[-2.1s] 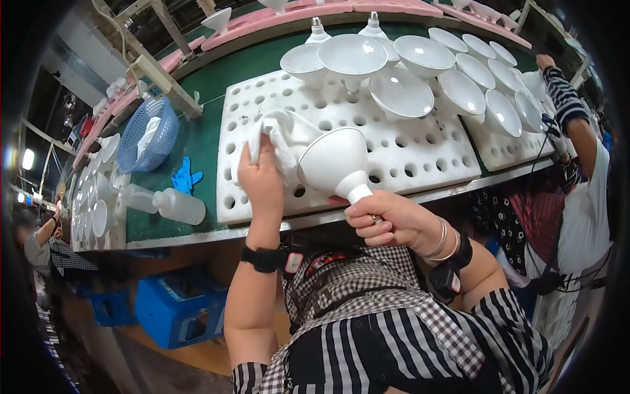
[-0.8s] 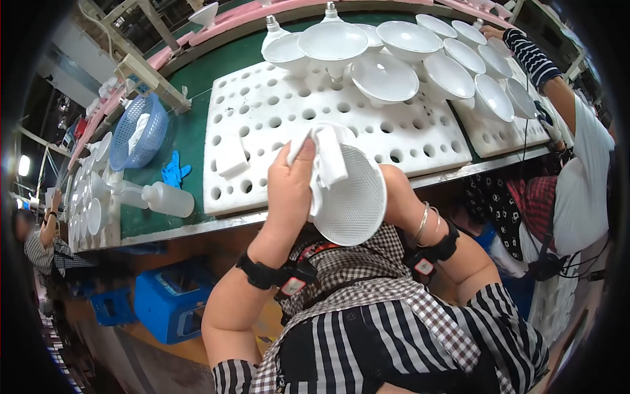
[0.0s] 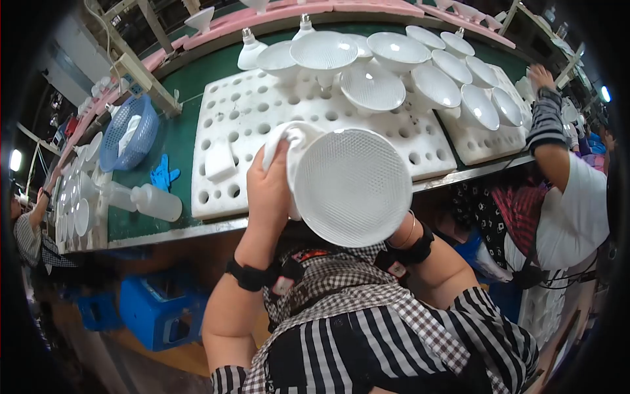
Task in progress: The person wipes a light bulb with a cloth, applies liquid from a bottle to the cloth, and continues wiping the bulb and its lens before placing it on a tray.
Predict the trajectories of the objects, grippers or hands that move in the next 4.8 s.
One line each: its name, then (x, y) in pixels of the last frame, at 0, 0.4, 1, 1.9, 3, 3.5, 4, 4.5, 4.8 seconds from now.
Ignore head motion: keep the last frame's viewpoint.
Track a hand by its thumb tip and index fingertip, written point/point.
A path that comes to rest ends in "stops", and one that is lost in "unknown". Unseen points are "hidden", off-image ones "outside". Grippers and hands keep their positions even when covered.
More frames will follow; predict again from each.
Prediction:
white reflector light bulb: (352, 187) (332, 180) (328, 187) (325, 191) (326, 166) (326, 177) (322, 184) (329, 189) (329, 174)
white wiping cloth: (288, 148) (257, 147) (272, 145) (272, 136) (329, 168) (241, 149) (281, 135) (300, 135) (249, 128)
left hand: (281, 143)/(293, 138) (250, 140)/(262, 127) (278, 146)/(279, 137) (276, 133)/(279, 129) (328, 189)/(330, 170) (244, 144)/(244, 139) (302, 137)/(296, 137) (316, 147)/(308, 131) (244, 118)/(251, 118)
right hand: (348, 169)/(337, 164) (317, 182)/(309, 165) (311, 186)/(307, 169) (311, 188)/(312, 178) (316, 184)/(307, 159) (317, 162)/(303, 151) (314, 166)/(305, 168) (315, 168)/(302, 162) (313, 185)/(306, 166)

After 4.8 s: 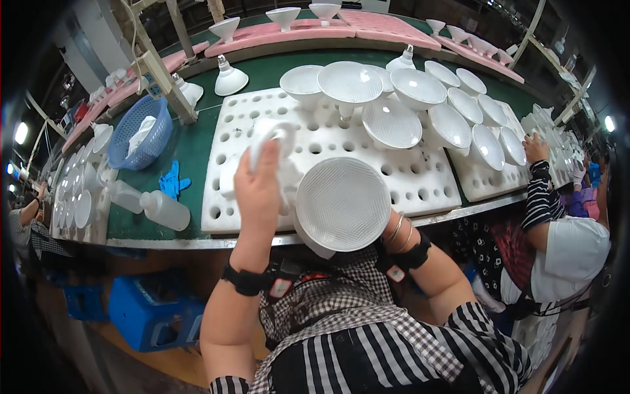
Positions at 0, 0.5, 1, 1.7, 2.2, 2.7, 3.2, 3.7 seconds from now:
white reflector light bulb: (344, 204) (341, 210) (339, 206) (338, 206) (349, 215) (334, 194) (347, 206) (336, 206)
white wiping cloth: (276, 153) (335, 157) (319, 162) (298, 160) (324, 158) (368, 207) (340, 156) (297, 160)
left hand: (273, 143)/(278, 143) (339, 178)/(341, 160) (322, 190)/(325, 172) (309, 171)/(301, 169) (335, 168)/(330, 166) (362, 225)/(370, 206) (348, 172)/(342, 161) (309, 163)/(296, 166)

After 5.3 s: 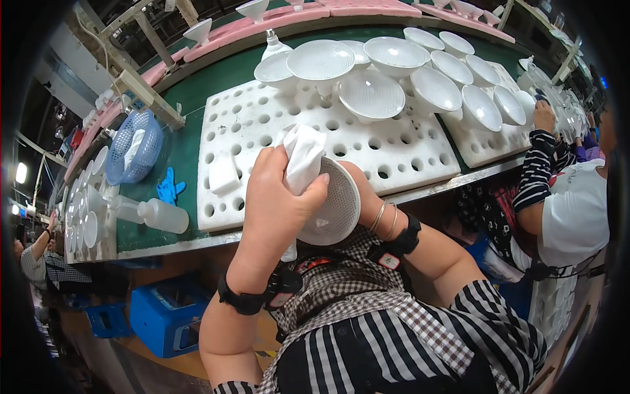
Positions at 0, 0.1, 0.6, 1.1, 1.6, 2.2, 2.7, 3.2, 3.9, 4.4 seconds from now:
white reflector light bulb: hidden (333, 203) (333, 202) (322, 199) (320, 198) (324, 188) (331, 191) (333, 190) (338, 183) (341, 198)
white wiping cloth: (303, 158) (305, 159) (306, 158) (288, 155) (298, 142) (316, 193) (268, 176) (329, 177) (275, 190) (326, 167)
left hand: (328, 185)/(298, 159) (329, 188)/(299, 162) (328, 184)/(300, 160) (300, 171)/(287, 160) (294, 158)/(285, 153) (354, 209)/(350, 181) (264, 147)/(267, 153) (329, 194)/(321, 167) (256, 155)/(261, 156) (327, 184)/(323, 159)

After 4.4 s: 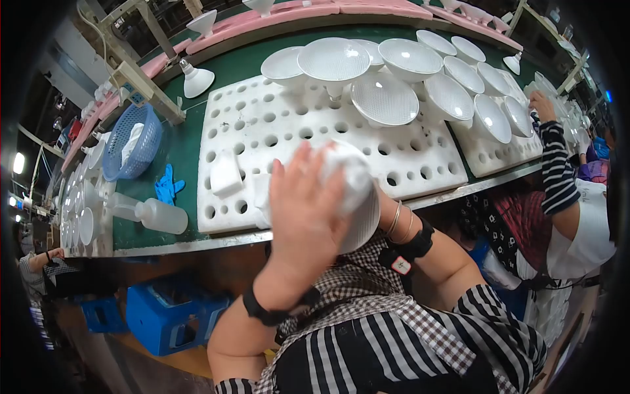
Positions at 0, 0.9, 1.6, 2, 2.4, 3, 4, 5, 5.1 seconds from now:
white reflector light bulb: (349, 207) (341, 184) (354, 180) (344, 173) (259, 270) (280, 275) (296, 199) (293, 209) (294, 207)
white wiping cloth: (340, 177) (308, 205) (287, 209) (338, 209) (269, 223) (240, 196) (265, 148) stops
left hand: (339, 195)/(336, 168) (392, 231)/(396, 218) (268, 169)/(280, 176) (336, 233)/(341, 216) (374, 191)/(364, 187) (307, 166)/(295, 132) (290, 231)/(277, 180) (276, 200)/(268, 159) (278, 209)/(271, 162)
right hand: (326, 207)/(319, 187) (332, 193)/(319, 180) (332, 182)/(319, 163) (325, 174)/(315, 155) (231, 327)/(196, 310) (171, 293)/(150, 272) (313, 208)/(307, 190) (308, 208)/(310, 198) (308, 206)/(310, 197)

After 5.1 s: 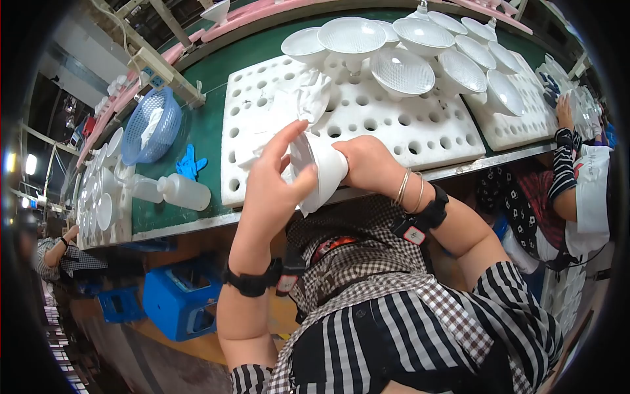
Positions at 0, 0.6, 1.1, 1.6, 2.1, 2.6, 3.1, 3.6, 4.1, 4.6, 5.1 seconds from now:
white reflector light bulb: (321, 170) (318, 172) (321, 183) (339, 147) (360, 138) (347, 125) (351, 123) (393, 134) (381, 172) (384, 170) (377, 169)
white wiping cloth: (296, 104) (296, 104) (296, 104) (305, 113) (363, 139) (301, 117) (347, 134) (326, 171) (369, 114) (325, 173) (340, 126)
left hand: (307, 167)/(299, 125) (304, 164)/(300, 123) (295, 147)/(295, 115) (301, 132)/(283, 102) (365, 102)/(362, 94) (260, 73)/(258, 67) (337, 154)/(351, 127) (306, 168)/(297, 147) (407, 162)/(416, 136) (294, 152)/(302, 148) (341, 120)/(331, 108)
right hand: (334, 173)/(336, 164) (331, 175)/(336, 165) (336, 175)/(339, 171) (353, 161)/(354, 142) (370, 152)/(370, 136) (371, 152)/(372, 137) (370, 152)/(371, 137) (385, 154)/(384, 133) (364, 176)/(359, 154) (372, 170)/(364, 154) (367, 171)/(357, 150)

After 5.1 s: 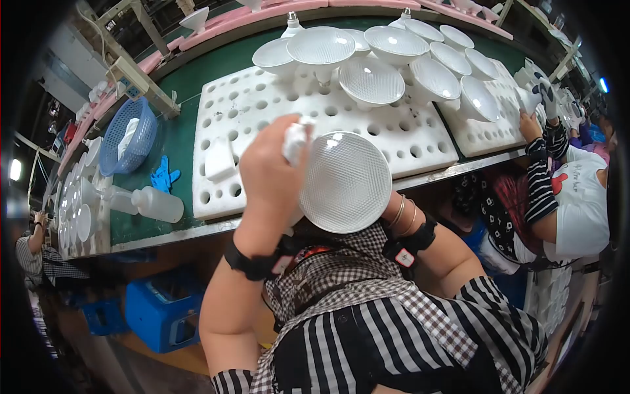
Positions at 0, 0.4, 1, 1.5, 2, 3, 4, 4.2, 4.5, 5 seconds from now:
white reflector light bulb: (344, 181) (354, 174) (328, 164) (329, 174) (334, 162) (324, 145) (321, 154) (296, 151) (301, 162) (345, 165)
white wiping cloth: (297, 143) (275, 178) (286, 179) (291, 162) (297, 165) (269, 151) (312, 142) (296, 177) (285, 207) (263, 186)
left hand: (304, 134)/(293, 122) (269, 149)/(260, 141) (299, 169)/(277, 140) (318, 190)/(297, 149) (318, 190)/(305, 151) (245, 132)/(243, 119) (316, 166)/(318, 130) (303, 157)/(286, 133) (244, 177)/(249, 152) (241, 168)/(235, 157)
right hand: (333, 184)/(324, 162) (355, 165)/(325, 156) (334, 170)/(334, 146) (335, 191)/(334, 160) (353, 161)/(348, 144) (359, 166)/(351, 132) (330, 170)/(334, 153) (320, 180)/(315, 155) (327, 216)/(335, 106) (372, 185)/(362, 124)

